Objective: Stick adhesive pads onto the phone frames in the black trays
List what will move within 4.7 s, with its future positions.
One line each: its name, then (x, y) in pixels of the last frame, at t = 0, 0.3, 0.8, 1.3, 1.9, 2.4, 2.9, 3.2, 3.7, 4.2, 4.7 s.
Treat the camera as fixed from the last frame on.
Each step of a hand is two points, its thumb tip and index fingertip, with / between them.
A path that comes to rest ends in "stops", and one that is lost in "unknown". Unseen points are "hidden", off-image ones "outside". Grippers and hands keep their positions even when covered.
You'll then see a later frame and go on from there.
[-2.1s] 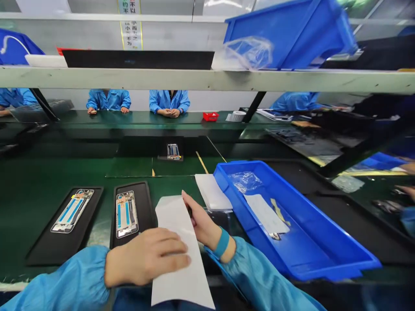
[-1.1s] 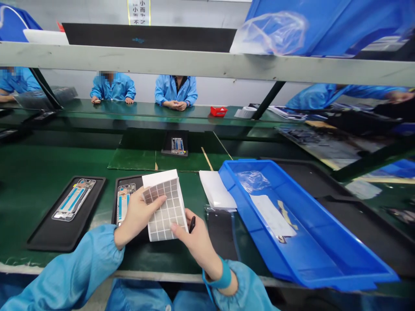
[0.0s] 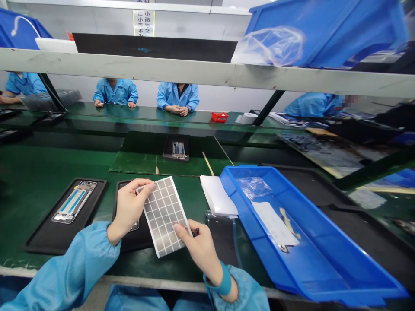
white sheet of grey adhesive pads: (165, 216) (163, 206) (159, 227) (172, 235) (187, 248) (187, 250) (188, 251) (187, 250) (176, 240) (181, 244) (181, 244)
black tweezers: (196, 232) (196, 227) (193, 228) (210, 231) (216, 231) (212, 237) (215, 238) (231, 218) (207, 208) (204, 210) (203, 210)
left hand: (153, 184)/(152, 184) (145, 180)/(143, 181) (149, 204)/(144, 183) (167, 219)/(165, 223) (180, 229)/(182, 230) (181, 230)/(181, 231) (179, 231)/(178, 237) (179, 210)/(176, 214) (175, 214)/(183, 211) (179, 228)/(179, 215) (178, 228)/(180, 216)
right hand: (176, 225)/(183, 239) (173, 224)/(173, 223) (174, 227)/(186, 238) (185, 225)/(187, 231) (191, 232)/(192, 233) (190, 232)/(192, 233) (193, 233)/(193, 235) (219, 209)/(211, 206) (193, 208)/(196, 206) (193, 209)/(193, 208) (192, 209)/(193, 208)

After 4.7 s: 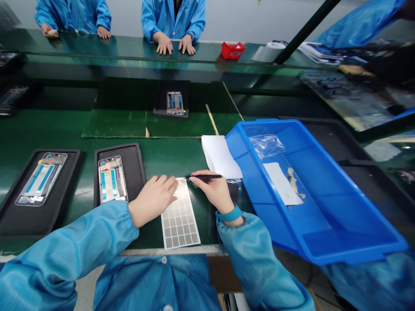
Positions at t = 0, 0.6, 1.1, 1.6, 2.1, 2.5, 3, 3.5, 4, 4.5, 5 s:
white sheet of grey adhesive pads: (178, 213) (178, 213) (178, 213) (178, 213) (178, 213) (179, 214) (178, 215) (185, 189) stops
black tweezers: (204, 176) (204, 175) (204, 175) (204, 176) (206, 176) (216, 183) (207, 194) (207, 190) (151, 176) (151, 176) (151, 182)
black tray with phone frame: (119, 181) (119, 181) (119, 181) (119, 181) (119, 181) (119, 181) (119, 181) (120, 185) (142, 197) (144, 202) (140, 202)
small grey adhesive pad: hidden hidden hidden hidden (183, 180) (181, 186) (171, 198) (173, 193) (129, 187) (129, 186) (128, 190)
left hand: (175, 196)/(176, 184) (175, 196)/(175, 184) (175, 196)/(175, 184) (175, 196)/(175, 184) (176, 197)/(176, 184) (179, 185)/(179, 182) (171, 194)/(173, 197) (117, 178)/(118, 166) (117, 200)/(118, 180) (122, 204)/(124, 203) (123, 204)/(120, 209)
right hand: (191, 177)/(192, 175) (191, 177)/(192, 174) (190, 176)/(192, 174) (191, 177)/(192, 174) (193, 176)/(194, 174) (198, 183)/(201, 181) (186, 195)/(190, 191) (186, 189)/(190, 187) (135, 179)/(142, 180) (137, 178)/(144, 180) (137, 185)/(140, 186)

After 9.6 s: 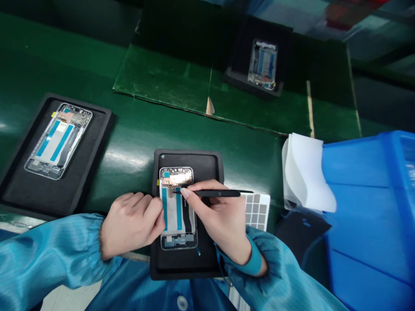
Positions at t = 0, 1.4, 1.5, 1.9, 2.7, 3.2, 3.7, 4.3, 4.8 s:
black tweezers: (209, 193) (209, 193) (209, 193) (207, 192) (206, 193) (205, 191) (247, 210) (280, 247) (329, 250)
left hand: (160, 208)/(156, 211) (160, 208)/(155, 212) (159, 208)/(155, 212) (162, 209)/(161, 200) (161, 210)/(165, 191) (162, 211)/(168, 191) (161, 214)/(170, 193) (160, 212)/(163, 193) (150, 197)/(144, 187)
right hand: (186, 188)/(189, 191) (185, 188)/(188, 190) (185, 188)/(188, 190) (185, 188)/(188, 190) (185, 188)/(187, 191) (185, 188)/(187, 191) (217, 202)/(221, 205) (250, 236)/(253, 239) (290, 233)/(285, 223)

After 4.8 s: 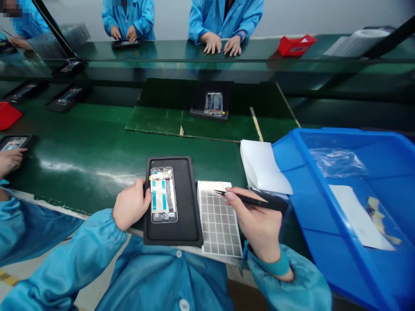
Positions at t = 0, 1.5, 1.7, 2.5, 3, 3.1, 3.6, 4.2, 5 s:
black tweezers: (250, 200) (222, 166) (224, 166) (216, 168) (259, 173) (257, 176) (252, 179) (242, 174) (238, 175)
black tray with phone frame: (171, 200) (98, 164) stops
black tray with phone frame: (211, 100) (205, 99) (186, 104) (158, 197) (158, 201) stops
left hand: (147, 189)/(144, 185) (184, 103)/(180, 107) (164, 103)/(165, 105) (180, 159)/(181, 157) (213, 176)/(210, 168) (212, 176)/(213, 168) (211, 178)/(214, 174) (208, 182)/(205, 177) (209, 181)/(205, 177)
right hand: (228, 194)/(228, 191) (215, 170)/(215, 167) (217, 170)/(216, 167) (206, 169)/(206, 163) (240, 165)/(240, 166) (235, 171)/(239, 170) (232, 172)/(231, 175) (222, 173)/(225, 172) (220, 173)/(224, 173)

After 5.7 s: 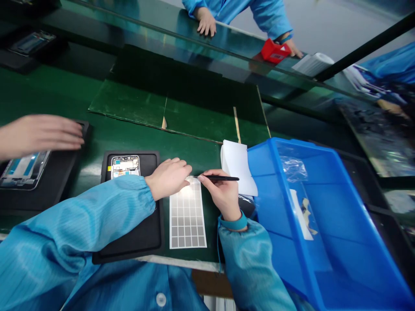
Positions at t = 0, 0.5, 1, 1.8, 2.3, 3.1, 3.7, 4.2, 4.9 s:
black tweezers: (217, 178) (217, 178) (217, 178) (218, 178) (217, 178) (224, 179) (225, 179) (225, 179) (237, 181)
small grey adhesive pad: hidden hidden hidden hidden (193, 178) (194, 178) (196, 176) (196, 177) (202, 177)
left hand: (187, 182)/(184, 178) (187, 183)/(184, 177) (187, 183)/(184, 177) (187, 183)/(184, 177) (187, 182)/(184, 178) (185, 178)/(186, 177) (192, 173)/(191, 176) (194, 174)/(193, 177) (123, 154)/(123, 154)
right hand: (200, 175)/(204, 175) (200, 175)/(203, 175) (200, 175)/(204, 175) (199, 176)/(204, 175) (199, 175)/(204, 175) (205, 175)/(210, 175) (206, 176)/(211, 175) (206, 177)/(211, 176) (214, 174)/(221, 176)

